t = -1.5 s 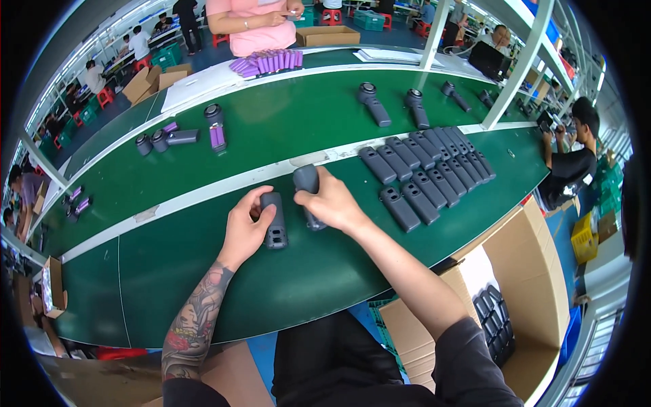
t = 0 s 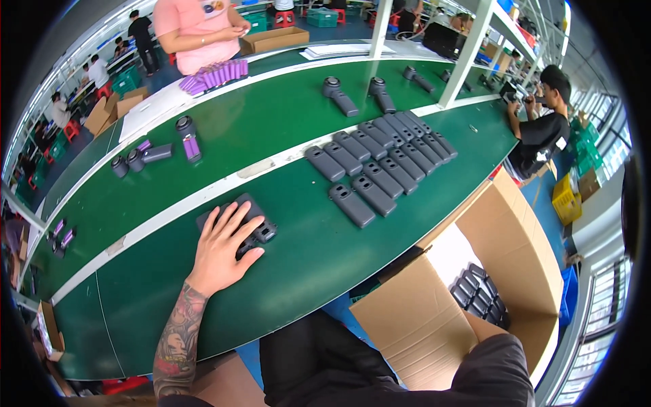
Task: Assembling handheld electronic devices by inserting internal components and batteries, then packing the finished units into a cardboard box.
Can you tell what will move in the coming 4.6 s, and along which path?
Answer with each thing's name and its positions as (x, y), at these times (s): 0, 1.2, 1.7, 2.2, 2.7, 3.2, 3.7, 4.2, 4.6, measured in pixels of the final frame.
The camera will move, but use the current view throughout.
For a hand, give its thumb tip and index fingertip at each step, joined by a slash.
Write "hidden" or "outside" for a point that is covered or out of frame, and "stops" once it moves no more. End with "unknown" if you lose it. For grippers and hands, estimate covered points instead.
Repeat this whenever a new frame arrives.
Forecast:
dark gray handle cover: hidden hidden hidden hidden hidden (244, 234) (252, 221) (237, 233) (237, 233)
dark gray handle cover: hidden hidden hidden hidden hidden (270, 232) (291, 209) (219, 189) (258, 146)
dark gray handle cover: hidden hidden hidden hidden (477, 243) (252, 201) (270, 181) (250, 160) (259, 153)
handheld fan with purple battery: (189, 139) (189, 139) (189, 139) (189, 139) (189, 139) (189, 139) (189, 139) (189, 139) (244, 112)
right hand: (422, 295)/(425, 286) (413, 293)/(412, 289) (415, 291)/(411, 293) (411, 291)/(408, 290) (487, 236)/(474, 228) (252, 205)/(252, 204) (265, 186)/(262, 188) (265, 137)/(255, 143) (255, 156)/(253, 144)

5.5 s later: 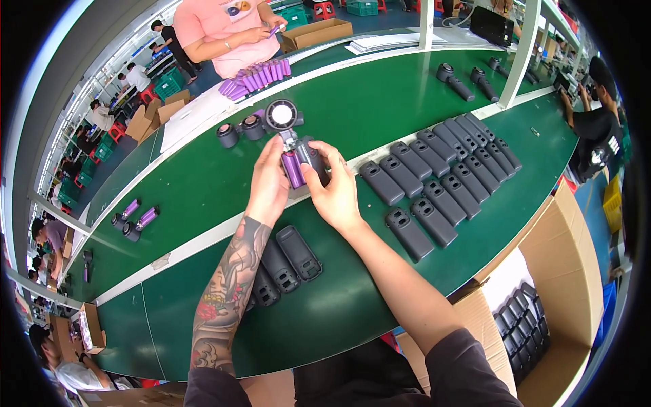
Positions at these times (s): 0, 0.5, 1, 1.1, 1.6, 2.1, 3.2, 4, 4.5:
dark gray handle cover: (325, 162) (325, 162) (325, 162) (325, 162) (325, 162) (346, 151) (323, 160) (298, 173) (294, 175)
dark gray handle cover: (312, 163) (285, 177) (286, 176) (288, 178) (284, 193) (230, 177) (272, 145) stops
handheld fan with purple battery: (289, 142) (279, 153) (276, 159) (275, 163) (272, 181) (228, 168) (271, 138) stops
handheld fan with purple battery: (254, 124) (254, 124) (254, 124) (254, 124) (254, 124) (254, 124) (256, 121) (279, 157) (282, 161)
left hand: (279, 141)/(291, 137) (285, 158)/(287, 142) (300, 170)/(294, 154) (302, 172)/(297, 158) (284, 177)/(288, 175) (230, 163)/(217, 151) (220, 115)/(237, 118) (250, 148)/(273, 141) (285, 169)/(283, 147)
right hand: (308, 171)/(314, 145) (298, 183)/(296, 151) (299, 195)/(297, 155) (303, 196)/(299, 157) (302, 181)/(281, 181) (325, 175)/(327, 148) (314, 175)/(319, 154) (303, 183)/(303, 155) (301, 195)/(301, 166)

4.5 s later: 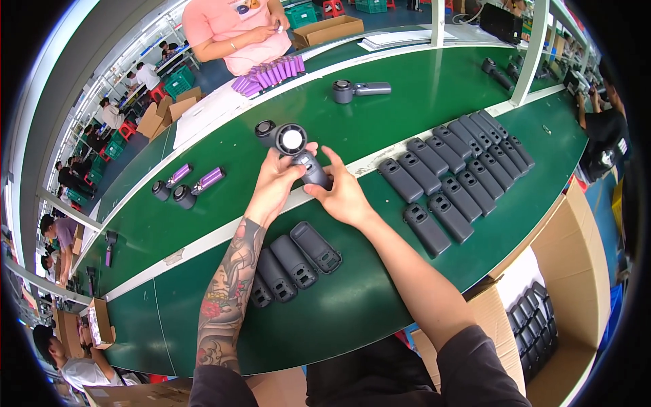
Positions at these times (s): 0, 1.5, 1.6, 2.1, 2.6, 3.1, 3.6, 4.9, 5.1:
dark gray handle cover: (315, 247) (315, 247) (315, 247) (318, 237) (307, 174) (275, 198) (280, 196) (282, 195) (277, 178)
dark gray handle cover: (312, 170) (298, 191) (290, 188) (335, 138) stops
handheld fan with purple battery: (302, 158) (284, 185) (278, 181) (325, 130) stops
handheld fan with purple battery: (197, 187) (227, 173) (228, 175) (212, 203) (240, 192) (253, 190) (261, 187) (273, 186) (273, 170)
handheld fan with purple battery: (172, 181) (172, 181) (172, 181) (172, 181) (172, 181) (172, 181) (172, 181) (172, 181) (209, 151)
left hand: (302, 164)/(299, 142) (220, 179)/(206, 179) (223, 182)/(211, 179) (201, 190)/(206, 186) (242, 181)/(252, 177) (262, 186)/(275, 173) (282, 194)/(283, 174) (224, 165)/(206, 161) (227, 154)/(207, 152)
right hand: (317, 190)/(318, 161) (313, 188)/(304, 195) (309, 187)/(300, 188) (312, 217)/(306, 206) (322, 176)/(316, 169) (300, 200)/(288, 181) (302, 212)/(296, 183) (306, 189)/(302, 197) (308, 180)/(300, 186)

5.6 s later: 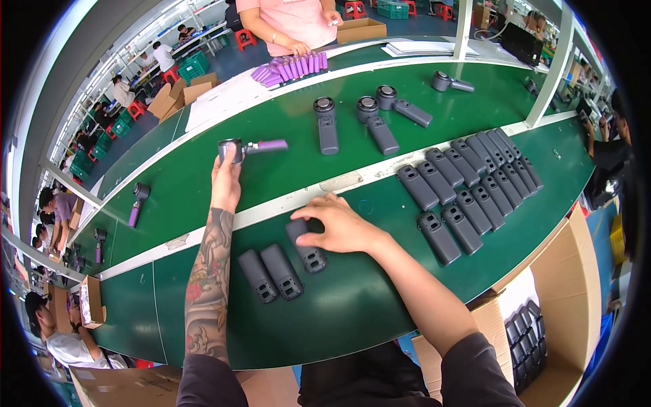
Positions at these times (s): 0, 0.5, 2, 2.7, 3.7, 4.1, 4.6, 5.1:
dark gray handle cover: (282, 272) (282, 272) (282, 272) (282, 272) (282, 272) (282, 272) (294, 251) (290, 210)
dark gray handle cover: (306, 245) (316, 209) (290, 193) (276, 210) (279, 212) (271, 167) stops
handheld fan with purple battery: (250, 149) (225, 208) (228, 217) (235, 209) (261, 203) (266, 158) stops
handheld fan with purple battery: (138, 203) (138, 203) (138, 203) (138, 203) (138, 203) (138, 203) (173, 180) (198, 174)
left hand: (237, 146)/(238, 146) (217, 171)/(242, 163) (272, 189)/(275, 171) (283, 196)/(278, 169) (258, 177)/(272, 180) (239, 184)/(236, 173) (184, 192)/(171, 189) (223, 169)/(232, 168)
right hand: (305, 240)/(299, 213) (324, 213)/(326, 189) (317, 193)/(310, 175) (306, 213)/(297, 186) (310, 201)/(302, 198) (313, 198)/(309, 182) (321, 237)/(293, 233) (307, 220)/(304, 203)

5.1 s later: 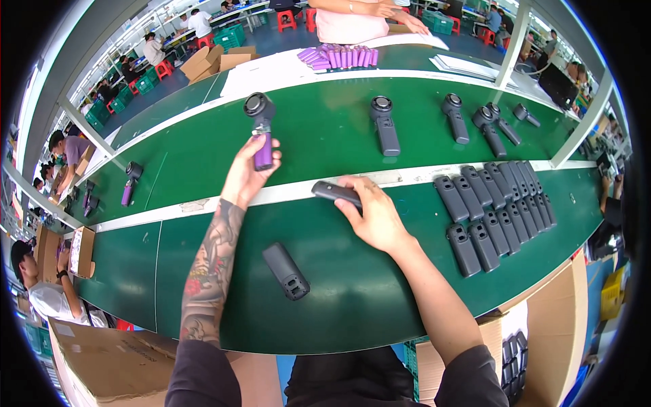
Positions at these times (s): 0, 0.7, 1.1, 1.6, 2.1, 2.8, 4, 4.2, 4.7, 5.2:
dark gray handle cover: (286, 271) (286, 271) (286, 271) (286, 271) (286, 271) (286, 271) (286, 271) (286, 271) (298, 222) (294, 230)
dark gray handle cover: (336, 193) (351, 177) (349, 178) (345, 183) (360, 178) (363, 175) (423, 133) stops
handheld fan with purple battery: (261, 130) (344, 158) (348, 161) (334, 169) (361, 159) (356, 158) (420, 123) stops
handheld fan with purple battery: (130, 183) (130, 183) (130, 183) (130, 183) (130, 183) (130, 183) (130, 183) (130, 183) (130, 183) (165, 170)
left hand: (263, 137)/(272, 138) (331, 163)/(343, 154) (347, 177)/(349, 157) (354, 196)/(352, 177) (367, 210)/(360, 160) (326, 174)/(332, 162) (327, 167)/(337, 166) (326, 165)/(335, 163) (232, 156)/(221, 139) (185, 179)/(175, 179)
right hand: (345, 207)/(345, 189) (351, 190)/(356, 167) (350, 195)/(359, 159) (346, 204)/(348, 170) (360, 179)/(348, 182) (369, 176)/(359, 180) unknown

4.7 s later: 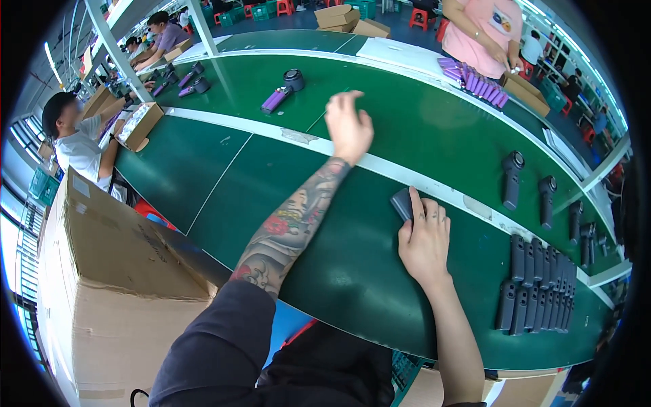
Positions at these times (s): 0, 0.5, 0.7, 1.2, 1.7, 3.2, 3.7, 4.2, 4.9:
dark gray handle cover: (404, 207) (396, 211) (428, 207) (458, 192) (441, 190) (438, 192) (450, 196) (492, 167) (492, 167)
handheld fan with purple battery: (284, 91) (294, 93) (322, 91) (441, 161) (452, 172) (438, 172) (453, 180) (494, 157) (494, 157)
left hand: (359, 115)/(358, 95) (293, 111)/(282, 106) (322, 101)/(323, 101) (426, 150)/(434, 157) (433, 166)/(445, 168) (451, 208)/(459, 177) (438, 176)/(445, 171) (431, 173)/(439, 174) (433, 174)/(436, 181)
right hand: (402, 224)/(407, 195) (400, 223)/(411, 195) (434, 211)/(436, 194) (468, 207)/(466, 186) (444, 206)/(459, 185) (446, 208)/(458, 185) (472, 202)/(455, 195) (463, 203)/(465, 191) (502, 400)/(504, 390)

